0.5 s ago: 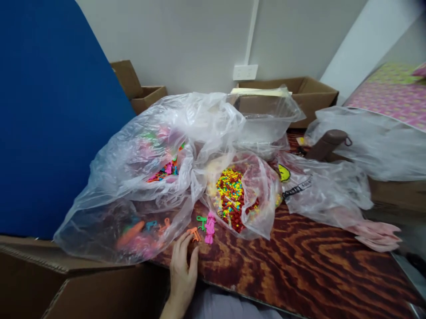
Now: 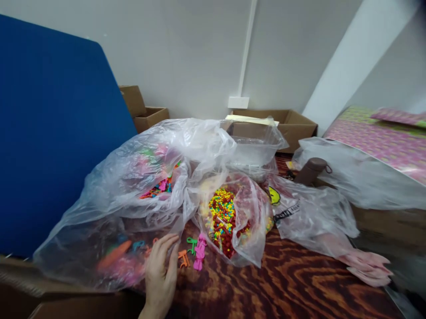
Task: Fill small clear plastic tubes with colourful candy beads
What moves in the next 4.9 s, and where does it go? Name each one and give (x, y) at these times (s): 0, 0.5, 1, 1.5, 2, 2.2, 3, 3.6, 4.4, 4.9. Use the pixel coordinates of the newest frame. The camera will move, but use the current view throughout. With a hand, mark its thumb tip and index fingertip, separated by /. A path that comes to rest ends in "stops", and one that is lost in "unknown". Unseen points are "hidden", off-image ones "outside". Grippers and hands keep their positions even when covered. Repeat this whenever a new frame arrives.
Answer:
large plastic bag of colourful toy parts: (133, 195) (133, 195) (131, 178) (141, 161) (145, 159) (152, 153) (155, 161) (155, 161) hidden hidden
pink plastic toy clips: (200, 252) (200, 252) (200, 252) (200, 252) (200, 252) (200, 252) (201, 248) (189, 237) hidden hidden
green plastic toy clip: (192, 245) (192, 245) (192, 245) (192, 245) (192, 245) (192, 245) (193, 239) (191, 238) (185, 235) (185, 235)
left hand: (175, 249)/(178, 240) (138, 273)/(150, 277) (135, 188)/(140, 187) (174, 160)/(167, 157) (171, 162)/(165, 166) (194, 157)/(192, 152) (204, 251)/(200, 235) (182, 240)/(185, 238) unknown

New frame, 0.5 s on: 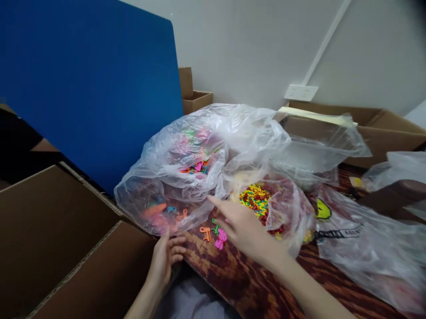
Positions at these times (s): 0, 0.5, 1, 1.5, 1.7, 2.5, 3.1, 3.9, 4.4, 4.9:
large plastic bag of colourful toy parts: (178, 168) (181, 151) (186, 139) (190, 138) (203, 132) (204, 140) (204, 140) hidden hidden (210, 141)
plastic bag of candy beads: (266, 206) (266, 206) (266, 206) (266, 206) (266, 206) (266, 206) (266, 206) (266, 206) (269, 209) (280, 203)
pink plastic toy clips: (221, 238) (221, 238) (221, 238) (221, 238) (221, 238) (223, 232) (214, 218) hidden hidden hidden
green plastic toy clip: (216, 227) (216, 227) (216, 227) (216, 227) (216, 227) (216, 222) (208, 220) (196, 217) stops
left hand: (172, 230)/(180, 237) (188, 159)/(189, 160) (216, 144)/(210, 140) (212, 146)/(206, 148) (241, 144)/(238, 139) (228, 235)/(226, 220) (210, 218)/(213, 217) unknown
right hand: (215, 221)/(205, 204) (215, 160)/(215, 165) (235, 148)/(233, 133) (323, 155)/(326, 144) (321, 154)/(323, 151) (281, 253)/(281, 235) (284, 250)/(279, 237) (282, 252)/(279, 236) (289, 251)/(282, 239) (345, 239)/(338, 231)

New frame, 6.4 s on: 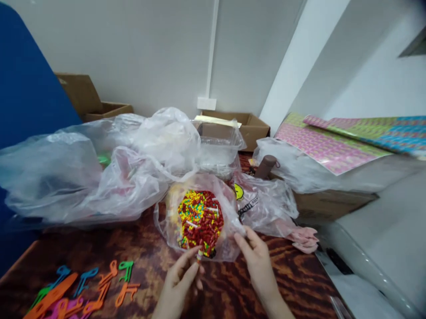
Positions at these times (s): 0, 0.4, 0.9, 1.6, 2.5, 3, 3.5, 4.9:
plastic bag of candy beads: (200, 219) (198, 212) (199, 218) (197, 213) (194, 243) (196, 241) (206, 237) (199, 229)
small tube with candy beads: (200, 254) (218, 251) hidden hidden hidden hidden hidden hidden
left hand: (199, 265)/(199, 253) (217, 264)/(223, 263) (178, 222)/(165, 213) (171, 224)/(173, 231) (149, 275)/(151, 267) unknown
right hand: (235, 235)/(232, 226) (209, 256)/(206, 256) (237, 216)/(233, 215) (225, 142)/(221, 139) (247, 254)/(240, 250) (252, 278)/(246, 277) (250, 180)/(242, 180) (204, 183)/(205, 184)

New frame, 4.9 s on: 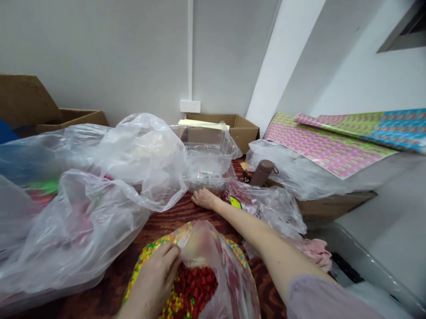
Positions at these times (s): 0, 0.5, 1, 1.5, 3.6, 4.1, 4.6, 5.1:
large plastic bag of colourful toy parts: (57, 217) (57, 217) (57, 217) (57, 217) outside outside stops
plastic bag of candy beads: (193, 279) (191, 283) outside outside outside stops
large empty clear plastic tray: (206, 149) (206, 149) (206, 149) (206, 149) hidden (99, 156) outside outside
left hand: (178, 257)/(181, 267) (174, 258)/(177, 269) (175, 233)/(177, 241) (166, 226)/(169, 226) outside unknown
right hand: (196, 199)/(196, 200) (198, 201)/(197, 202) (206, 250)/(207, 242) (213, 295)/(210, 296) unknown

